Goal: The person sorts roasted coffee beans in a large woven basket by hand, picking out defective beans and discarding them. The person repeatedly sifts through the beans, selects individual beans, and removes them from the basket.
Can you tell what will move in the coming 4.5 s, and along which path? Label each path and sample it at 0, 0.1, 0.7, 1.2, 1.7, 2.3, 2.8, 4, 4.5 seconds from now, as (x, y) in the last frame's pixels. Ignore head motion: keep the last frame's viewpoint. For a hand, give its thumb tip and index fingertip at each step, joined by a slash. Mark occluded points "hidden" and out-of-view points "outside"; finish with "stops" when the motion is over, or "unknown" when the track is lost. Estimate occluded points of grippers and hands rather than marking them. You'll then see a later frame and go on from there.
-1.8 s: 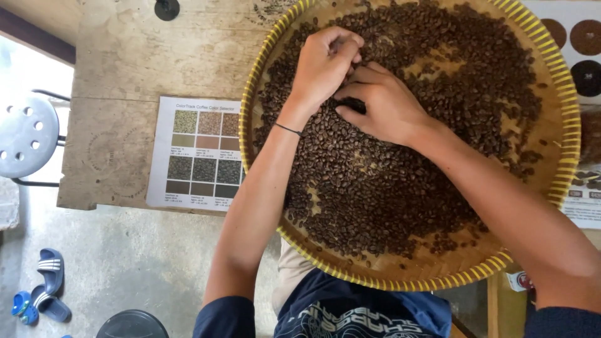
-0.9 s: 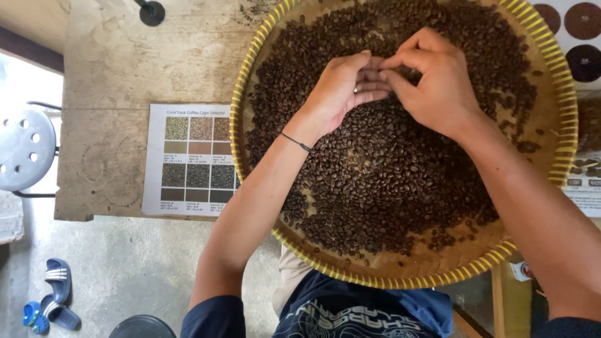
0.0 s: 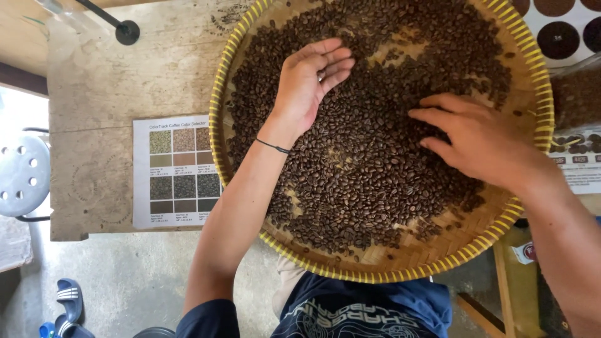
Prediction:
left hand: (327, 58)/(341, 44) (323, 59)/(340, 46) (321, 54)/(336, 48) (321, 56)/(336, 49) (326, 55)/(338, 51) (356, 73)/(368, 79) (327, 54)/(325, 84) (345, 119)/(347, 117) (343, 129)/(351, 125)
right hand: (425, 142)/(408, 110) (416, 135)/(401, 116) (370, 114)/(361, 100) (360, 97)/(355, 95) (341, 117)/(341, 111) (357, 89)/(357, 81) (368, 119)/(364, 108) (361, 130)/(356, 122) (372, 111)/(367, 104)

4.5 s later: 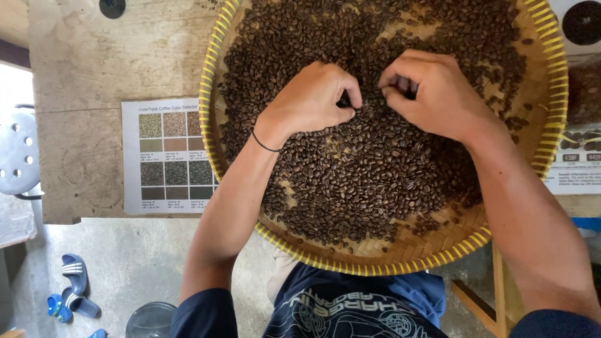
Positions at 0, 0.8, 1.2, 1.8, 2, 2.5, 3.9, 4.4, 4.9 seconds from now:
small handful of defective coffee beans: hidden hidden hidden hidden hidden (347, 96) hidden hidden (360, 89)
left hand: (352, 112)/(360, 107) (349, 120)/(355, 128) (354, 131)/(357, 131) (338, 51)/(327, 72) (339, 53)/(343, 73) (364, 48)/(373, 84) (391, 154)/(396, 153) (396, 149)/(392, 147) (374, 69)/(387, 76)
right hand: (385, 92)/(380, 84) (384, 100)/(375, 88) (375, 111)/(370, 106) (364, 132)/(355, 125) (363, 128)/(359, 123) (366, 90)/(348, 82) (397, 86)/(397, 86) (396, 78)/(398, 76) (366, 80)/(372, 77)

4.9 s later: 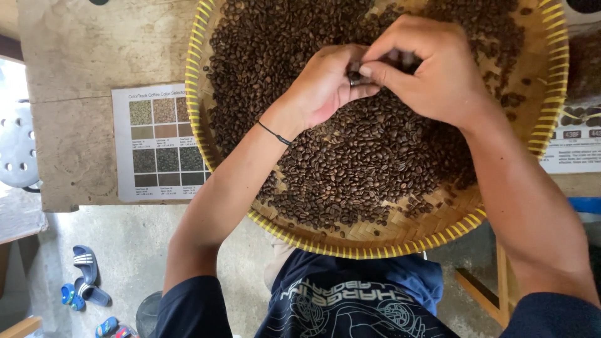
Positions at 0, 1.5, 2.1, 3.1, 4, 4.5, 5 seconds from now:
left hand: (368, 54)/(382, 61) (366, 81)/(363, 117) (352, 109)/(345, 128) (357, 118)/(356, 126) (338, 110)/(339, 117) (339, 122)/(341, 124) (342, 92)/(341, 102)
right hand: (359, 65)/(364, 62) (381, 111)/(375, 105) (371, 141)/(373, 128) (393, 103)/(382, 83) (364, 130)/(359, 121) (400, 93)/(402, 88) (408, 150)/(395, 151)

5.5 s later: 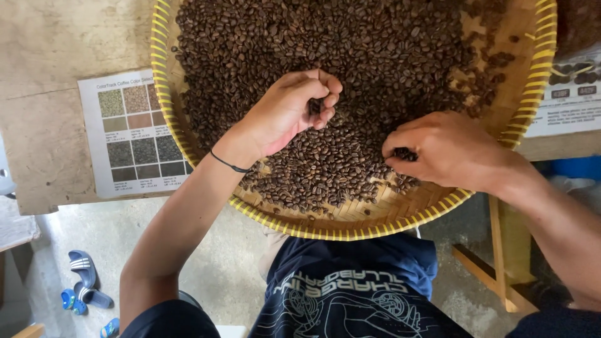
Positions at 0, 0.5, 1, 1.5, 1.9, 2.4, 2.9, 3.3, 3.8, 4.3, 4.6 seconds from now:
small handful of defective coffee beans: (315, 107) (350, 99) (340, 56) hidden hidden hidden hidden hidden hidden hidden hidden
pile of roasted coffee beans: (346, 71) (346, 71) (346, 71) (346, 71) (346, 71) (346, 71) (342, 36) (331, 32) (335, 35) (291, 28) (284, 33)
left hand: (330, 86)/(337, 94) (342, 55)/(359, 71) (307, 10)/(369, 14) (415, 41)/(410, 4) (450, 81)/(472, 31) (422, 174)/(437, 163) (410, 180)/(451, 170) (391, 101)/(423, 92) (321, 45)/(337, 18) (359, 213)/(390, 174) (345, 155)/(370, 110)
right hand: (390, 162)/(381, 155) (361, 93)/(364, 88) outside (374, 23)/(342, 27) (415, 42)/(383, 39) outside outside (462, 77)/(447, 78) (434, 142)/(410, 147) (371, 9)/(351, 16) outside

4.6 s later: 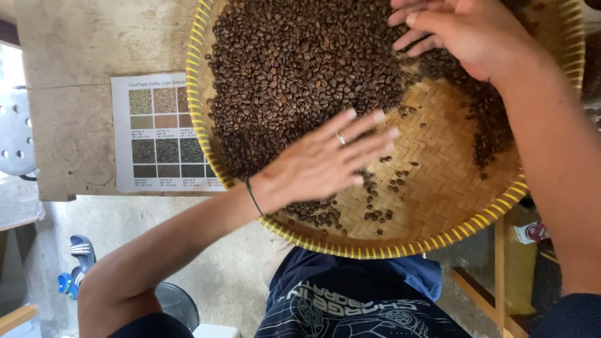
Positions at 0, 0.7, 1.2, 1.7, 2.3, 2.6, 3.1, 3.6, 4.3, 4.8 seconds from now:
pile of roasted coffee beans: (324, 73) (345, 42) (344, 50) stops
left hand: (365, 187)/(396, 147) (345, 93)/(359, 72) (349, 104)/(351, 97) (366, 120)/(365, 104) (359, 99)/(367, 81) (356, 98)/(367, 75) (341, 90)/(352, 91) (346, 91)/(344, 86) (360, 94)/(355, 92) (392, 103)/(383, 94)
right hand: (412, 17)/(393, 5) (390, 58)/(368, 41) (394, 68)/(376, 72) (396, 71)/(383, 75) (390, 127)/(374, 122) (382, 126)/(378, 116) (376, 100)/(362, 90) (378, 103)/(363, 98) (398, 69)/(396, 69) (393, 77)/(388, 88)

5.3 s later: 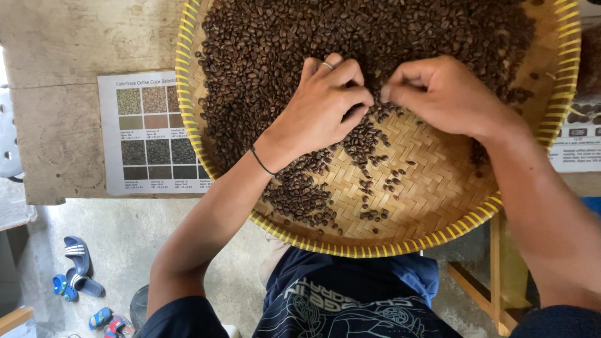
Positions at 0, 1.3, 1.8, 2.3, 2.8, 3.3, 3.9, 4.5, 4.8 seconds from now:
left hand: (371, 111)/(371, 105) (375, 126)/(371, 118) (375, 123)/(370, 120) (380, 128)/(378, 121) (376, 114)/(369, 106) (397, 92)/(390, 86) (390, 102)/(391, 94) (389, 115)/(385, 111) (382, 110)/(380, 107)
right hand: (384, 94)/(381, 103) (386, 116)/(377, 108) (388, 111)/(383, 103) (391, 118)/(379, 109) (388, 115)/(382, 107) (406, 80)/(406, 74) (411, 96)/(404, 96) (403, 116)/(406, 115) (403, 122)/(403, 118)

